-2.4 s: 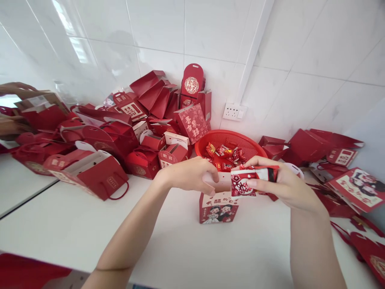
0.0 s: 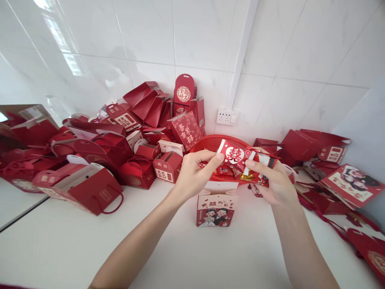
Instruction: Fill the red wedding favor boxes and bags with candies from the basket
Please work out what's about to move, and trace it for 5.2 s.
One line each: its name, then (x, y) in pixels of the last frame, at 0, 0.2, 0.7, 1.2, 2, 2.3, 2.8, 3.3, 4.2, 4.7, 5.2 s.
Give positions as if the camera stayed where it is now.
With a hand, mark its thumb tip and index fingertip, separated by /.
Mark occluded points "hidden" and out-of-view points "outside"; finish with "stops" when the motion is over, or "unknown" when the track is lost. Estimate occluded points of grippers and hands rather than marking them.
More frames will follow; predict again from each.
red-and-white candy packet: (234, 154) (234, 154) (235, 154) (229, 163) (230, 164) (229, 182) hidden hidden hidden hidden hidden
red-and-gold candy packet: (258, 167) (258, 167) (258, 167) (258, 166) (260, 165) (261, 171) (243, 177) (249, 167) (233, 164) (233, 158) (230, 170)
left hand: (225, 155)/(220, 170) (224, 154)/(216, 172) (226, 152)/(227, 167) (228, 154)/(223, 164) (225, 157)/(223, 158) (211, 179)/(214, 183) (211, 187)/(212, 188) (211, 187)/(214, 185) (224, 155)/(224, 153) (225, 162)/(222, 168) (219, 159)/(225, 156)
right hand: (245, 159)/(247, 150) (244, 159)/(247, 150) (242, 166)/(247, 147) (243, 165)/(244, 152) (244, 165)/(251, 154) (243, 170)/(247, 165) (237, 177)/(230, 174) (247, 153)/(246, 156) (241, 166)/(236, 156) (239, 167)/(239, 156) (240, 173)/(240, 158)

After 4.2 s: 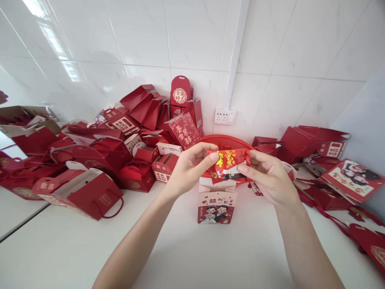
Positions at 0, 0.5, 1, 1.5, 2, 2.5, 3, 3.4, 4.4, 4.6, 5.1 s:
left hand: (220, 155)/(220, 153) (222, 163)/(219, 168) (215, 159)/(221, 156) (221, 165)/(219, 145) (221, 167)/(225, 149) (220, 166)/(224, 149) stops
right hand: (237, 166)/(233, 156) (236, 167)/(236, 156) (237, 173)/(237, 157) (237, 169)/(240, 154) (238, 168)/(240, 155) (239, 168)/(240, 155) (240, 169)/(240, 157) (238, 169)/(239, 158) (239, 169)/(238, 158) (239, 170)/(238, 158) (240, 174)/(237, 156)

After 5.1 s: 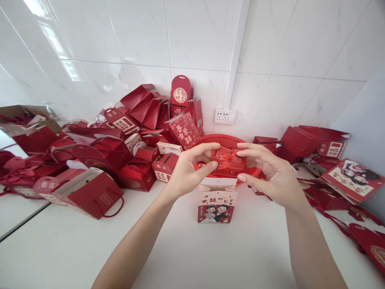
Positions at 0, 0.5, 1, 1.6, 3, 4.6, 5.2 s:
bride-and-groom favor box: (217, 205) (217, 205) (217, 205) (217, 205) (217, 204) (216, 203) (218, 193)
left hand: (219, 163)/(221, 148) (217, 160)/(218, 144) (217, 160)/(217, 144) (217, 159)/(218, 145) (209, 192)/(216, 188) (211, 192)/(219, 189) (208, 170)/(217, 174)
right hand: (240, 173)/(237, 155) (240, 177)/(235, 155) (242, 172)/(232, 154) (244, 168)/(233, 152) (234, 166)/(231, 161) (216, 205)/(208, 200) (236, 172)/(234, 151)

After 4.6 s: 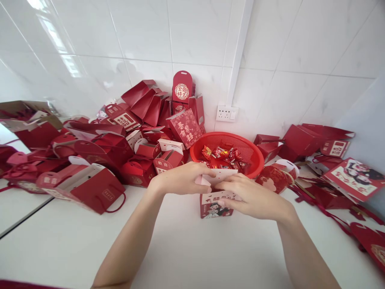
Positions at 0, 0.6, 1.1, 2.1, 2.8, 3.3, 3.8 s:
bride-and-groom favor box: (217, 200) (220, 190) (232, 187) (229, 193) (232, 185) (236, 187) (219, 154)
left hand: (213, 189)/(221, 186) (210, 168)/(219, 171) (215, 162)/(219, 136) (220, 164)/(224, 163) (222, 163)/(215, 171) (224, 167)/(219, 174) (201, 136)/(192, 153)
right hand: (218, 202)/(209, 197) (238, 170)/(236, 149) (242, 164)/(233, 156) (243, 161)/(240, 169) (246, 159)/(245, 169) (255, 159)/(254, 172) (273, 161)/(268, 149)

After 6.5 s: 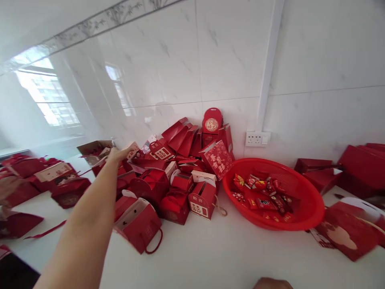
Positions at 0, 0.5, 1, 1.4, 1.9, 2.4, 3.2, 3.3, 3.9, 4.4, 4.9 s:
plain red favor box with oval window: (321, 178) (321, 178) (321, 178) (321, 178) (321, 178) (321, 178) (378, 156) outside outside (275, 283) (269, 263)

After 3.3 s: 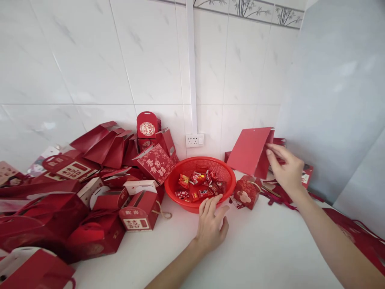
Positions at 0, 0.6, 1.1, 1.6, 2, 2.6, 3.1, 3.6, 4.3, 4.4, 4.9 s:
plain red favor box with oval window: (251, 153) (242, 231) (201, 256) (197, 242) (194, 239) (192, 246) stops
left hand: (223, 215)/(229, 209) (210, 204)/(218, 195) (229, 227)/(228, 204) (198, 222)/(210, 223) (194, 214)/(200, 213) (192, 206)/(203, 194) (192, 198)/(196, 200) (200, 210)/(201, 204) (201, 210)/(201, 216) (202, 211)/(202, 217) (207, 201)/(200, 203)
right hand: (268, 151)/(265, 145) (270, 235)/(261, 230) (212, 288)/(197, 280) (202, 273)/(188, 256) (208, 256)/(197, 249) (217, 180)/(213, 178) (212, 207)/(201, 195) (214, 204)/(210, 201) (210, 206)/(212, 205) (210, 207)/(212, 205) (206, 193)/(210, 194)

